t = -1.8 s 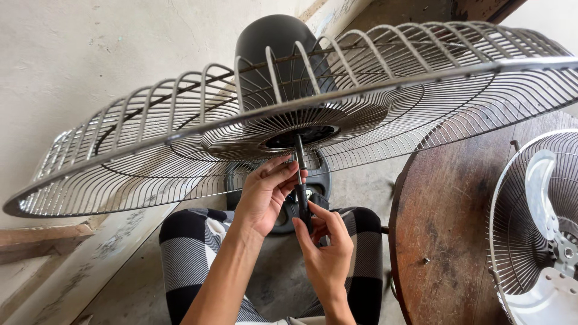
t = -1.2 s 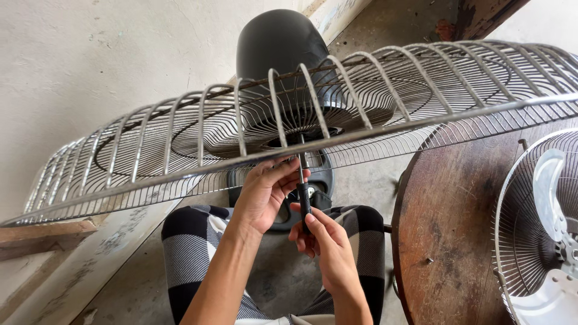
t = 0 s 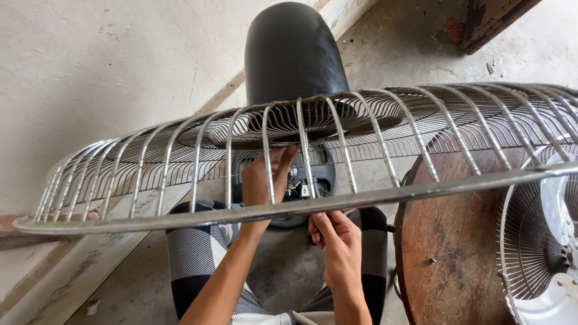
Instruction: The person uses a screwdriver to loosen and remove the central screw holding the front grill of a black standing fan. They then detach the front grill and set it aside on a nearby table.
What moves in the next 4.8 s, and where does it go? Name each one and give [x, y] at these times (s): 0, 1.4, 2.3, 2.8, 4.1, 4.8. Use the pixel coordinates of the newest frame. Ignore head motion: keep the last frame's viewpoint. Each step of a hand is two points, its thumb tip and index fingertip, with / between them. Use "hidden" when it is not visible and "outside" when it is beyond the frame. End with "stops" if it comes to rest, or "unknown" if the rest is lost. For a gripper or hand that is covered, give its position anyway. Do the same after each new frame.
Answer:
dark wire fan grill: [291, 140] [301, 135] [302, 121] [303, 125] [281, 131] [273, 138]
left hand: [292, 151]/[289, 154] [289, 131]/[260, 119] [309, 121]/[262, 90] [301, 129]/[236, 107] [255, 137]/[184, 127] [252, 161]/[186, 152]
right hand: [317, 212]/[310, 211] [312, 219]/[309, 206] [317, 208]/[309, 203] [322, 209]/[313, 195] stops

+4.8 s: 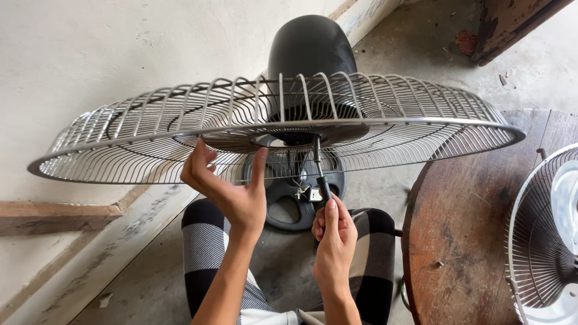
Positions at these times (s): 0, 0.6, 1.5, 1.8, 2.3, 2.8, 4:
black-handled screwdriver: [322, 185] [319, 186] [318, 188] [316, 186] [316, 187] [310, 186] [310, 187]
left hand: [264, 155]/[203, 145] [302, 147]/[311, 152] [302, 148]/[309, 150] stops
right hand: [332, 202]/[320, 192] [324, 204]/[320, 189] [311, 206]/[328, 185] [320, 205]/[319, 186] [315, 206]/[321, 189] [313, 206]/[309, 192] [304, 213]/[312, 200]

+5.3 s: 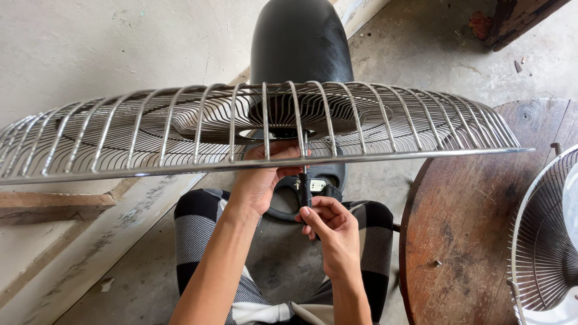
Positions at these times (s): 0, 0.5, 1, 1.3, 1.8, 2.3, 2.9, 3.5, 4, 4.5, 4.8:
black-handled screwdriver: [304, 184] [305, 186] [304, 188] [306, 188] [310, 192] [314, 195] [314, 187] [317, 188] [315, 182] [320, 182] [320, 184]
dark wire fan grill: [273, 129] [273, 129] [273, 129] [273, 129] [273, 129] [271, 139] [273, 137] [271, 138] [271, 143] [278, 151] [283, 164]
left hand: [297, 149]/[301, 148] [304, 152]/[306, 153] [301, 153]/[307, 149] [300, 152]/[306, 149] [295, 145]/[299, 145] [296, 142]/[303, 143] [296, 143]/[303, 144] [288, 146]/[285, 143] [295, 147]/[291, 136] [299, 145]/[291, 139] [298, 147]/[290, 148]
right hand: [305, 209]/[307, 202] [298, 212]/[310, 202] [309, 208]/[297, 201] [302, 210]/[303, 201] [301, 209]/[311, 199] [302, 205]/[302, 199] [315, 201]/[313, 189] [323, 199]/[318, 186] [324, 197]/[313, 197] [328, 196]/[320, 185] [328, 197]/[320, 187]

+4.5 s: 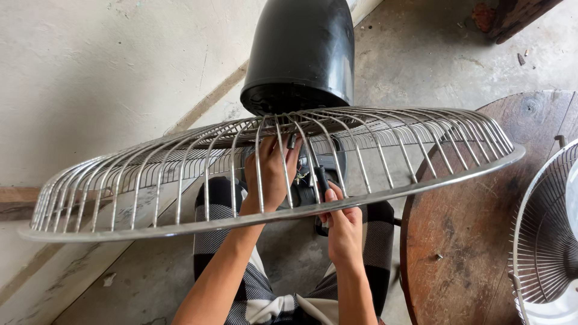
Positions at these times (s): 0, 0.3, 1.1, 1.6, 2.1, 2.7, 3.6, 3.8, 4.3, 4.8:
black-handled screwdriver: [322, 179] [321, 180] [322, 181] [323, 181] [325, 177] [332, 166] [339, 157] stops
dark wire fan grill: [280, 149] [286, 163] [284, 163] [283, 164] [283, 167] [285, 165] [280, 159] [281, 157] [283, 158] [283, 163]
left hand: [300, 141]/[292, 136] [299, 143]/[291, 145] [294, 147]/[288, 151] [291, 148]/[294, 138] [293, 149]/[292, 134] [293, 152]/[294, 137] [291, 149]/[290, 139] [297, 151]/[297, 145] [300, 152]/[297, 144] [299, 157]/[298, 138]
right hand: [329, 193]/[321, 182] [329, 194]/[321, 183] [335, 196]/[326, 185] [327, 188]/[320, 177] [320, 183]/[320, 169] [314, 159]/[323, 153] [316, 143]/[334, 143] [316, 143]/[334, 142] [319, 144]/[336, 142] [318, 147]/[323, 138]

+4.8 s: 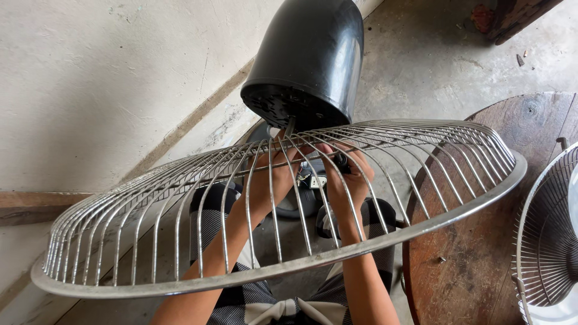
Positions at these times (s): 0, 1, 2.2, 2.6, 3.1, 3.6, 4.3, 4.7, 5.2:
black-handled screwdriver: [340, 160] [342, 158] [356, 173] [354, 164] [358, 187] [383, 230] [433, 320] outside outside
dark wire fan grill: [287, 165] [291, 164] [281, 152] [282, 135] [284, 143] [282, 129] stops
small metal screw: hidden hidden hidden hidden hidden [336, 217] [394, 300] outside outside
left hand: [303, 159]/[302, 140] [296, 165]/[305, 147] [287, 159]/[274, 156] [277, 145]/[274, 144] [276, 161]/[274, 152] [315, 226]/[308, 217] [384, 310]/[393, 307] outside/[414, 324] outside
right hand: [322, 149]/[327, 140] [319, 148]/[321, 149] [328, 156]/[326, 152] [330, 146]/[328, 144] [331, 170]/[329, 163] [347, 212]/[341, 202] [400, 297]/[386, 287] outside outside

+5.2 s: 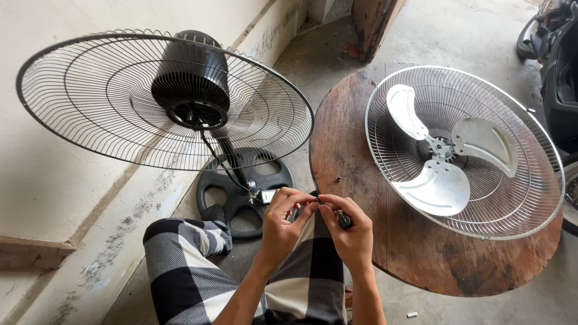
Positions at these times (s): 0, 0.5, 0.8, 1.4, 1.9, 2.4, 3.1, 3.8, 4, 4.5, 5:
black-handled screwdriver: [342, 218] [349, 232] [352, 228] [363, 201] [363, 192] stops
small metal screw: [319, 200] [332, 213] [336, 212] hidden hidden hidden [346, 184] [348, 185] stops
left hand: [315, 206]/[313, 198] [327, 215]/[329, 212] [332, 212]/[336, 210] [341, 198]/[340, 191] [344, 190]/[343, 179] [345, 190]/[345, 179] [346, 191]/[346, 179] [346, 188]/[346, 179] [347, 189]/[348, 180] [348, 189]/[348, 179] [344, 190]/[343, 181]
right hand: [322, 209]/[322, 196] [332, 222]/[337, 208] [339, 220]/[344, 207] [355, 197]/[357, 185] [354, 190]/[357, 181] stops

